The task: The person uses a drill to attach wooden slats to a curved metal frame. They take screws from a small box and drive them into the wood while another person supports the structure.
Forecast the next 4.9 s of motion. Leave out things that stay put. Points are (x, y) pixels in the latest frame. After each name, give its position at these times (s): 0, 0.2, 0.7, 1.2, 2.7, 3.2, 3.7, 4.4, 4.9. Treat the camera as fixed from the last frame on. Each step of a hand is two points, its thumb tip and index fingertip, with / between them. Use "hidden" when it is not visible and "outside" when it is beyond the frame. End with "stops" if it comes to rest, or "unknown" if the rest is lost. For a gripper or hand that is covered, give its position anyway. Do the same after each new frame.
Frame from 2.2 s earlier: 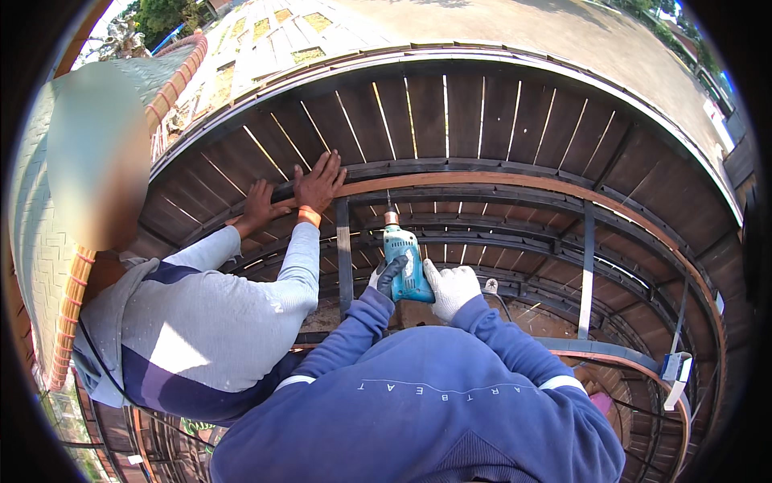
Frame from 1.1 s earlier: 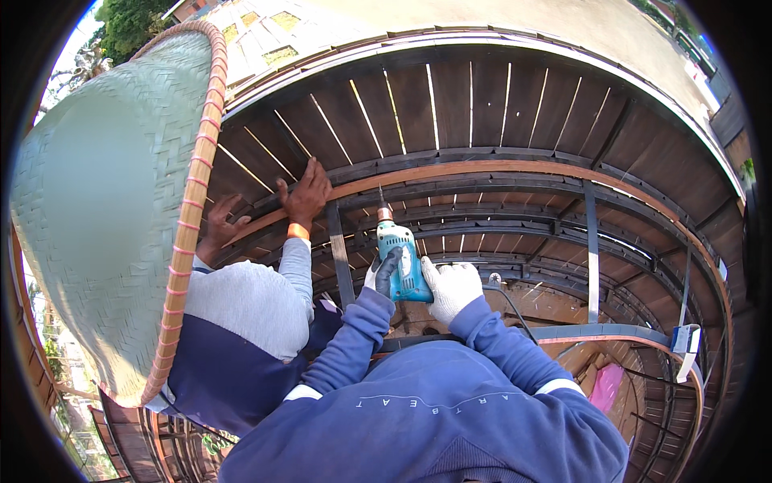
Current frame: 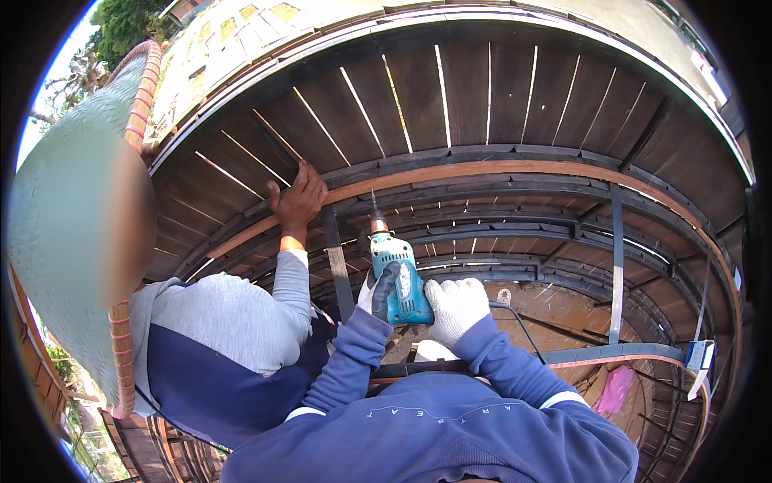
teal electric drill: (394, 272) (395, 271) (395, 267) (394, 262) (507, 362) (507, 362) (508, 360) (494, 358) (487, 358)
left hand: (391, 265)/(395, 259) (393, 266)/(396, 259) (393, 261)/(396, 253) (393, 258)/(398, 250) (512, 340)/(505, 327) (512, 337)/(507, 325) (512, 336)/(508, 324) (497, 337)/(494, 325) (491, 335)/(488, 325)
right hand: (434, 315)/(433, 292) (434, 317)/(433, 294) (431, 309)/(431, 292) (431, 299)/(429, 279) (695, 337)/(697, 331) (700, 339)/(698, 328) (697, 339)/(697, 329) (695, 341)/(695, 334) (702, 344)/(701, 339)

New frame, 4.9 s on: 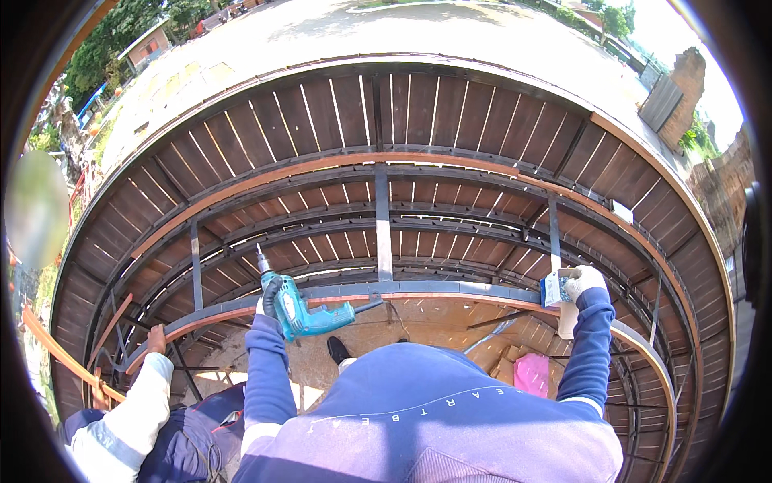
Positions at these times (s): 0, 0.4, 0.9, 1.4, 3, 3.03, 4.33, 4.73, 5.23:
teal electric drill: (285, 304) (291, 304) (333, 328) (335, 333) (274, 237) stops
small metal screw: hidden hidden (368, 274) (355, 281) (262, 187) stops
left hand: (276, 280)/(285, 280) (284, 281)/(290, 281) (352, 340)/(329, 307) (357, 348)/(332, 313) (274, 219)/(280, 220) stops
right hand: (573, 283)/(571, 279) (565, 254)/(560, 247) (389, 275)/(369, 265) (373, 274)/(357, 270) (289, 266)/(288, 236) (289, 266)/(288, 237) (284, 253)/(285, 240) (282, 250)/(283, 236) (287, 256)/(283, 231)

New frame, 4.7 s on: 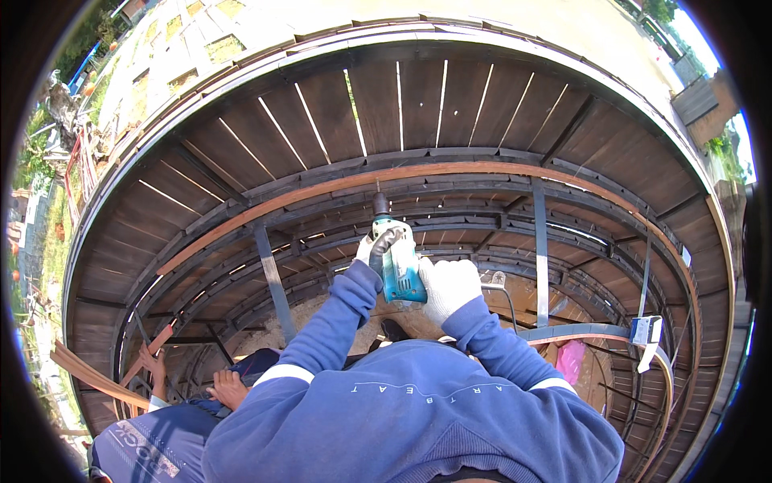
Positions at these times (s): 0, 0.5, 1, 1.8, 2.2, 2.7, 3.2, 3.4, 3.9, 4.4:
teal electric drill: (397, 257) (402, 260) (400, 259) (399, 257) (395, 259) (394, 264) (399, 336) (395, 350) (408, 349) (412, 347)
left hand: (394, 231)/(400, 228) (395, 234)/(397, 227) (395, 234)/(398, 228) (395, 232)/(399, 227) (393, 238)/(408, 238) (391, 245)/(410, 243) (375, 304)/(392, 285) (377, 334)/(393, 313) (397, 330)/(406, 315) (400, 327)/(409, 317)
right hand: (426, 290)/(427, 271) (433, 298)/(428, 265) (430, 297)/(423, 264) (429, 296)/(423, 260) (424, 299)/(426, 265) (415, 306)/(426, 287) (479, 360)/(485, 329) (608, 342)/(613, 334) (640, 322)/(642, 312) (644, 307)/(641, 301)

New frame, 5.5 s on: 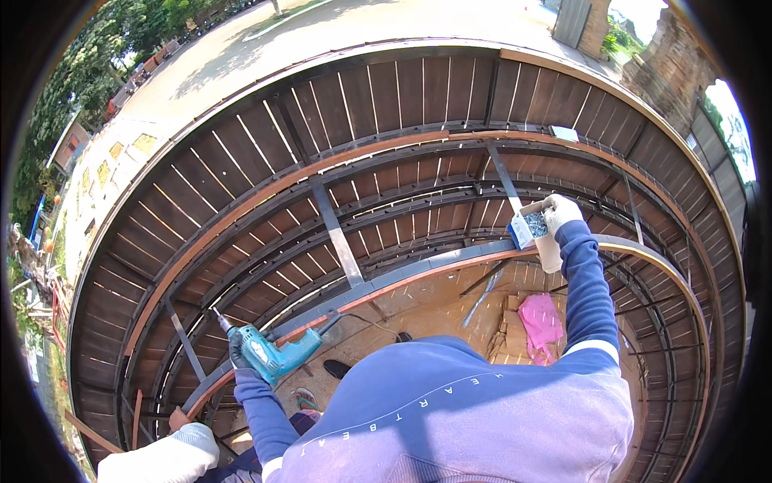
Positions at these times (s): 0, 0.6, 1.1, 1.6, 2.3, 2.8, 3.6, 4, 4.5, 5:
teal electric drill: (258, 353) (256, 355) (324, 357) (325, 355) (329, 341) (324, 345) (335, 344) (321, 349) (413, 318) (553, 322)
small metal screw: hidden hidden (326, 294) (323, 300) (334, 281) (319, 302) (338, 286) (277, 267) (363, 214) (560, 195)
left hand: (233, 334)/(251, 327) (234, 337)/(251, 330) (352, 365)/(323, 334) (350, 364)/(323, 330) (352, 350)/(325, 321) (347, 353)/(318, 327) (359, 357)/(334, 324) (335, 348)/(315, 315) (399, 285)/(408, 272) (535, 334)/(542, 273)
right hand: (549, 208)/(545, 206) (516, 224)/(506, 201) (322, 279)/(291, 257) (316, 282)/(292, 262) (336, 265)/(308, 255) (313, 300)/(285, 263) (330, 327)/(313, 234) (382, 345)/(354, 267) (437, 364)/(436, 322) (511, 370)/(568, 330)

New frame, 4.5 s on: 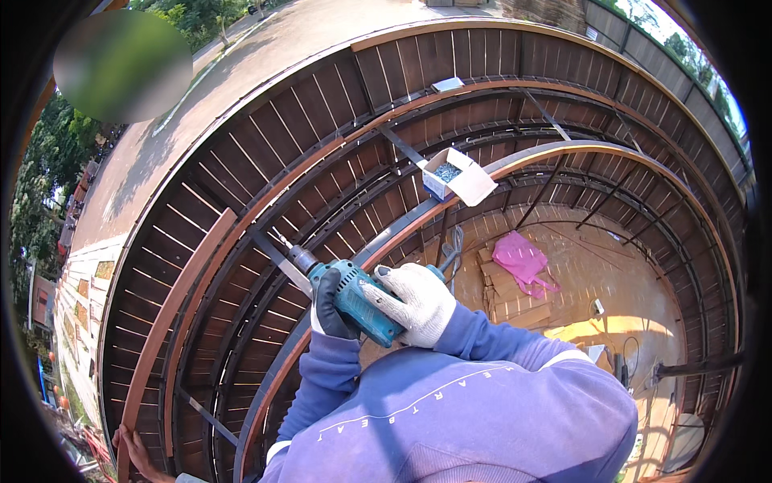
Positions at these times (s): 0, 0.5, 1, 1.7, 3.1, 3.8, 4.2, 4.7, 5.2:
teal electric drill: (355, 297) (472, 240) (513, 166) (489, 138) (394, 78) (389, 68) (388, 68) (398, 69) (413, 75)
long brown wooden slat: (160, 326) (160, 326) (160, 326) (198, 187) (213, 164) (216, 168) (215, 171) (214, 172) (246, 131)
small metal screw: (275, 232) (414, 134) (444, 93) (419, 52) (347, 49) (346, 46) (344, 47) (354, 44) (371, 44)
left hand: (331, 275)/(339, 264) (448, 255)/(439, 205) (308, 99)/(278, 63) (273, 106)/(269, 98) (275, 102)/(275, 85) (275, 108)/(274, 85) (273, 109)/(273, 86) (283, 109)/(276, 83) (334, 67)/(328, 54)
right hand: (398, 328)/(364, 288) (461, 301)/(500, 242) (539, 209)/(531, 162) (513, 178)/(503, 141) (408, 97)/(404, 78) (403, 83)/(398, 68) (403, 81)/(398, 70) (413, 85)/(406, 74) (427, 90)/(423, 75)

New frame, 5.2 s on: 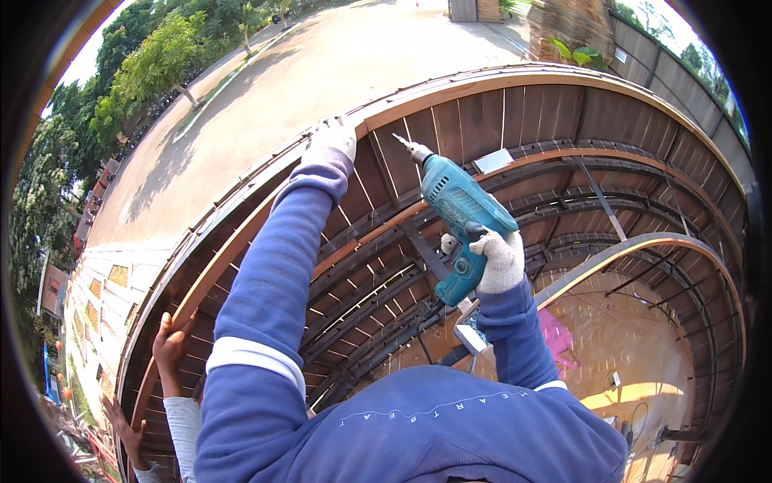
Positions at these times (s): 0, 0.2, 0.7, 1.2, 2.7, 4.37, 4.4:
teal electric drill: (461, 202) (461, 203) (452, 199) (428, 188) (413, 190) (420, 193) (422, 189)
long brown wooden slat: (229, 251) (230, 244) (227, 239) (219, 243) (223, 234) (236, 223) (234, 221)
small metal screw: (396, 136) (401, 138) (390, 138) (364, 136) (350, 133) (358, 137) (359, 134)
left hand: (343, 142)/(335, 119) (341, 138)/(338, 119) (340, 137)/(338, 123) (333, 161)/(320, 116) (332, 160)/(319, 119) stops
right hand: (481, 244)/(475, 196) (482, 245)/(477, 197) (475, 241)/(469, 195) (449, 229)/(446, 179) (416, 227)/(434, 181) (419, 233)/(441, 177) (419, 234)/(441, 178)

